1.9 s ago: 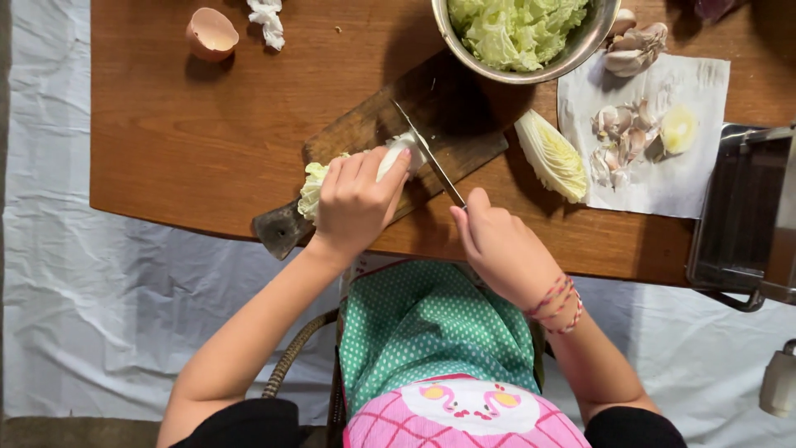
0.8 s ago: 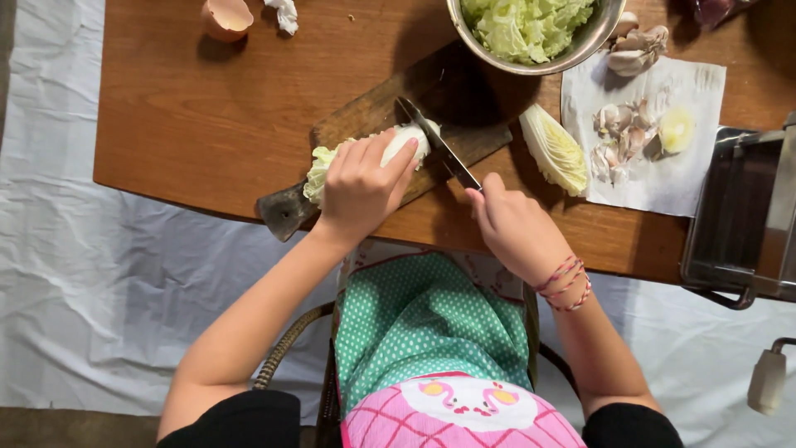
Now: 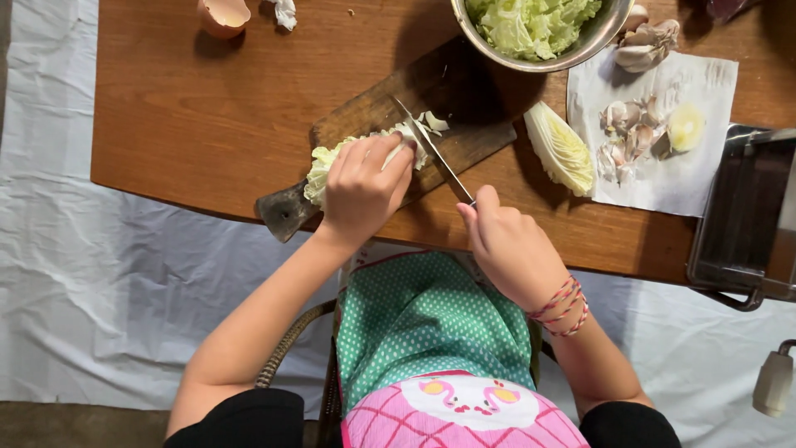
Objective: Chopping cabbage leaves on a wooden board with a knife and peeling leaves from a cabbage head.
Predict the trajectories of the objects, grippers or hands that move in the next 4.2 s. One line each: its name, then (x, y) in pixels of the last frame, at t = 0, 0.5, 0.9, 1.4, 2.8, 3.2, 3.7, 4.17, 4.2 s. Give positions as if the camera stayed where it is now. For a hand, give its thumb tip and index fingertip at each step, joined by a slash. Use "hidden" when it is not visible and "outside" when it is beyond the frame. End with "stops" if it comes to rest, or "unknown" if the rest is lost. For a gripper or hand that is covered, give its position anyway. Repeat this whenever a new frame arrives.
kitchen knife: (439, 157) (429, 151) (428, 150) (422, 146) (439, 170) (429, 151) (439, 156) (433, 170) (432, 171)
left hand: (408, 152)/(404, 153) (409, 156)/(408, 152) (411, 154)/(408, 152) (411, 153)/(408, 151) (411, 151)/(407, 151) (407, 155)/(407, 148) (395, 166)/(397, 163) stops
right hand: (462, 211)/(482, 219) (447, 206)/(468, 216) (446, 196)/(464, 205) (443, 189)/(460, 198) (458, 218)/(479, 225) (451, 194)/(477, 201) (459, 208)/(481, 216) (456, 221)/(478, 231) (455, 221)/(477, 232)

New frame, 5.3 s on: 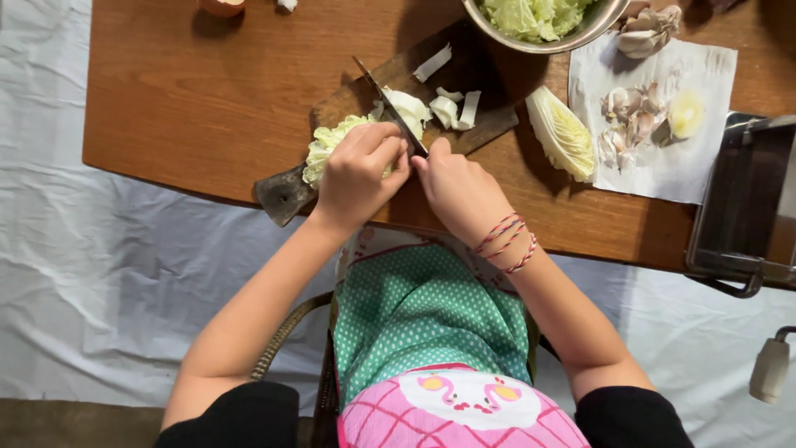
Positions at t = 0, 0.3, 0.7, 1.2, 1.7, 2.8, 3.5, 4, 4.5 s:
kitchen knife: (400, 122) (412, 133) (443, 136) (450, 130) (432, 145) (410, 128) (408, 125) (432, 153) (467, 125)
leafy napa cabbage wedge: (352, 144) (351, 143) (368, 139) (387, 134) (386, 134) (376, 139) stops
left hand: (400, 146)/(398, 153) (401, 143)/(397, 152) (397, 165)/(401, 145) (400, 152)/(405, 127) (402, 154)/(395, 132) (398, 156)/(396, 140) (398, 155)/(396, 138) (396, 154)/(395, 138) (390, 161)/(396, 142)
right hand: (419, 163)/(440, 169) (432, 180)/(455, 187) (470, 181)/(489, 191) (475, 176)/(495, 189) (455, 196)/(477, 205) (429, 174)/(452, 180) (427, 168)/(450, 177) (462, 202)/(484, 211) (501, 180)/(514, 193)

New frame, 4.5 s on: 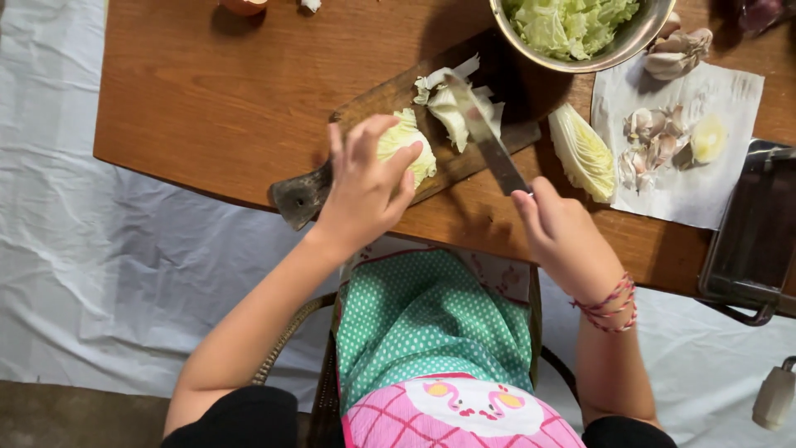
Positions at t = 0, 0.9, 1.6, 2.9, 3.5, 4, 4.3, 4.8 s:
kitchen knife: (488, 139) (457, 163) (438, 172) (430, 167) (435, 166) (461, 143) (476, 131) (483, 152)
left hand: (409, 173)/(415, 153) (402, 172)/(390, 171) (411, 166)/(396, 170) (411, 160)/(393, 173) (410, 161)/(393, 170) (423, 183)/(398, 157) (424, 182)/(413, 141) (408, 173)/(372, 121)
right hand: (519, 197)/(531, 210) (481, 215)/(489, 218) (460, 221)/(474, 231) (447, 215)/(467, 225) (457, 216)/(477, 224) (502, 192)/(515, 206) (514, 191)/(517, 193) (536, 148)/(569, 190)

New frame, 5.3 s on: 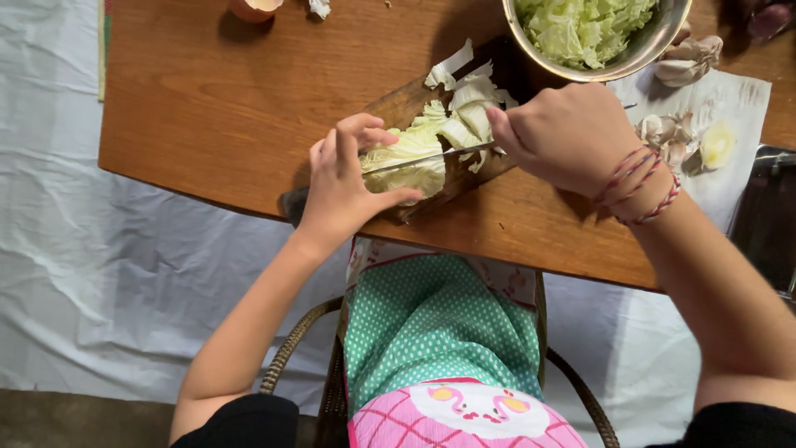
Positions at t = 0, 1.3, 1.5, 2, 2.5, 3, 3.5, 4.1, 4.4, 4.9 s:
kitchen knife: (448, 153) (430, 160) (418, 162) (436, 161) (455, 163) (439, 166) (463, 162) (537, 122) (466, 156) (460, 162)
leafy napa cabbage wedge: (403, 164) (403, 168) (406, 170) (406, 168) (410, 170) (410, 168) (410, 170) (415, 167) (424, 162) (428, 160)
left hand: (423, 199)/(377, 133) (416, 193)/(379, 151) (410, 194)/(381, 153) (410, 196)/(383, 158) (413, 197)/(388, 159) (412, 192)/(391, 160) (411, 194)/(395, 155) (420, 189)/(413, 142) (434, 179)/(411, 143) (434, 178)/(411, 145)
right hand: (491, 114)/(551, 149) (467, 131)/(495, 149) (448, 139)/(475, 155) (471, 134)/(504, 160) (497, 141)/(528, 167) (474, 143)/(500, 168) (509, 139)/(537, 158) (577, 196)/(604, 201) (501, 219)/(508, 210) (494, 214)/(511, 221)

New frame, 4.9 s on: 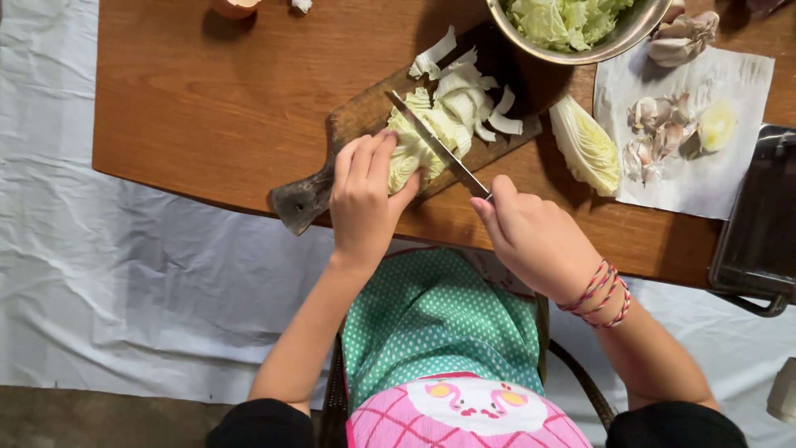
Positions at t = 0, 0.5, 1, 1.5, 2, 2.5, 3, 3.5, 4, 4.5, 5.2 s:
kitchen knife: (444, 152) (440, 147) (422, 134) (433, 157) (439, 151) (437, 159) (434, 173) (420, 165) (420, 151) (429, 176) (424, 154)
leafy napa cabbage wedge: (412, 151) (410, 154) (409, 155) (404, 157) (408, 161) (406, 159) (401, 163) (400, 160) (400, 162) (396, 170) (394, 171)
left hand: (420, 169)/(393, 135) (419, 168)/(403, 138) (417, 167)/(405, 140) (419, 167)/(408, 141) (419, 171)/(405, 138) (406, 174)/(399, 171) (406, 169)/(401, 173) (401, 169)/(401, 171) (406, 171)/(402, 171) (407, 171)/(403, 171) (400, 177)/(402, 170)
right hand: (481, 203)/(499, 210) (477, 188)/(500, 201) (457, 167)/(481, 181) (458, 207)/(483, 216) (473, 193)/(497, 198) (471, 208)/(492, 215) (468, 223)/(493, 231) (453, 207)/(479, 215) (454, 187)/(482, 194) (452, 214)/(475, 216) (463, 200)/(486, 208)

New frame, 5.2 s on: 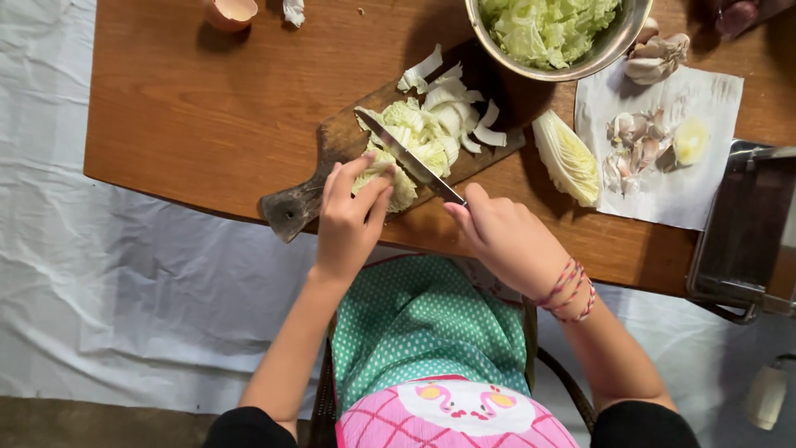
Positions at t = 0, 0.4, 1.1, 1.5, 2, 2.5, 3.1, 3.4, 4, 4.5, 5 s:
kitchen knife: (414, 163) (406, 176) (401, 179) (395, 173) (405, 178) (400, 168) (395, 189) (393, 187) (382, 175) (402, 190) (387, 174)
left hand: (390, 185)/(392, 179) (395, 182)/(387, 179) (380, 184)/(384, 183) (398, 193)/(388, 188) (394, 187)/(389, 183) (376, 192)/(384, 181) (370, 189)/(374, 189) (371, 189)/(376, 187) (378, 191)/(380, 188) (378, 193)/(379, 186) (373, 188)/(377, 186)
right hand: (451, 208)/(473, 216) (439, 225)/(460, 229) (430, 220)/(455, 226) (421, 208)/(446, 212) (433, 219)/(458, 222) (437, 212)/(458, 219) (427, 234)/(450, 239) (424, 225)/(448, 230) (410, 212)/(435, 215) (435, 231)/(459, 234) (420, 210)/(444, 217)

